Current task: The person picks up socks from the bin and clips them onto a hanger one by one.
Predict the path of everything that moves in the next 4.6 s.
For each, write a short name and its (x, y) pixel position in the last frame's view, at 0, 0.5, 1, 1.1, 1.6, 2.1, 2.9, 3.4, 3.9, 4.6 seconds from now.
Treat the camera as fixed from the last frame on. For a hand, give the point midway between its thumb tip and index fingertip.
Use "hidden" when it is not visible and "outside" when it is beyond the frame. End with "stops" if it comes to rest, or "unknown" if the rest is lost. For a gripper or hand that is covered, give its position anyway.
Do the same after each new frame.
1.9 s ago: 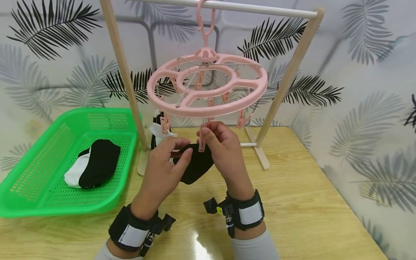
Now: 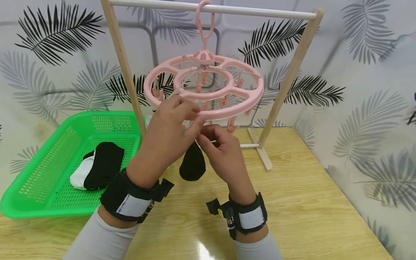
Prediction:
left hand: (204, 116) (193, 117) (185, 114) (183, 114) (180, 114) (178, 112) (176, 108) (135, 99) unknown
right hand: (200, 133) (237, 123) (213, 130) (212, 130) (209, 130) (207, 133) stops

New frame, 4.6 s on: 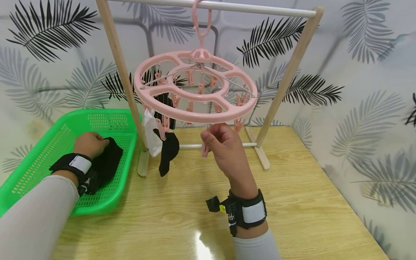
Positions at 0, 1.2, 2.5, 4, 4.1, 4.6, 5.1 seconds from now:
black sock: (106, 162) hidden (194, 173) (199, 177) (196, 178) (196, 171) (181, 161)
left hand: (115, 142) (143, 123) (190, 147) (194, 149) (193, 148) (189, 146) (192, 142)

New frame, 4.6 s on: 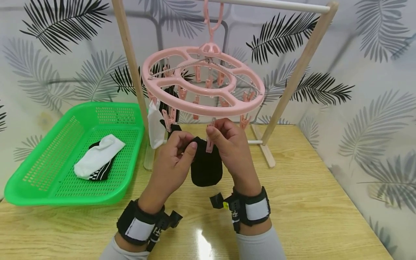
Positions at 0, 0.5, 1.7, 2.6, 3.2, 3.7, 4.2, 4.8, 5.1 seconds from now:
black sock: (207, 164) (182, 148) stops
left hand: (197, 141) (201, 136) (202, 110) (193, 112) (190, 111) (190, 111) (185, 111) (181, 109) (180, 109)
right hand: (210, 130) (210, 130) (215, 124) (235, 116) (230, 120) (226, 119) (219, 124) (216, 125) (213, 128)

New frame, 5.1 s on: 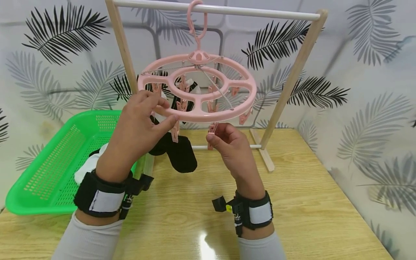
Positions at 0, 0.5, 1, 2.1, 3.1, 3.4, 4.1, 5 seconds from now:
white sock: (89, 166) (89, 166) (89, 166) hidden (116, 140) (125, 140) (190, 167) (199, 171)
left hand: (177, 115) (175, 114) (166, 108) unknown

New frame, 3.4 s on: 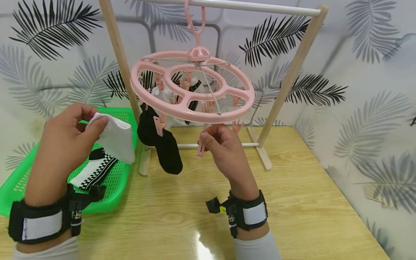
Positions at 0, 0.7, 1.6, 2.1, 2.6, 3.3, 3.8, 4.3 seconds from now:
white sock: (117, 139) (186, 166) (195, 170) (200, 171) (195, 169) stops
left hand: (117, 121) (185, 146) (194, 148) (196, 149) (191, 147) (183, 144) (179, 141) (195, 120)
right hand: (203, 135) (202, 134) (202, 134) (202, 134) (198, 134) (197, 133) (196, 133) (193, 133)

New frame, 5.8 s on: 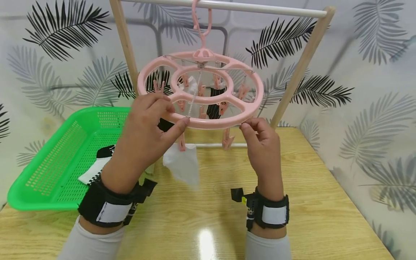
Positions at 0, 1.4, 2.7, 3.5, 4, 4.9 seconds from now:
black and white checkered sock: (96, 168) (96, 168) (96, 168) (96, 168) (96, 168) (122, 157)
left hand: (184, 120) (178, 116) (176, 108) (135, 105) (130, 140) (128, 130)
right hand: (243, 124) (218, 130) (209, 136) stops

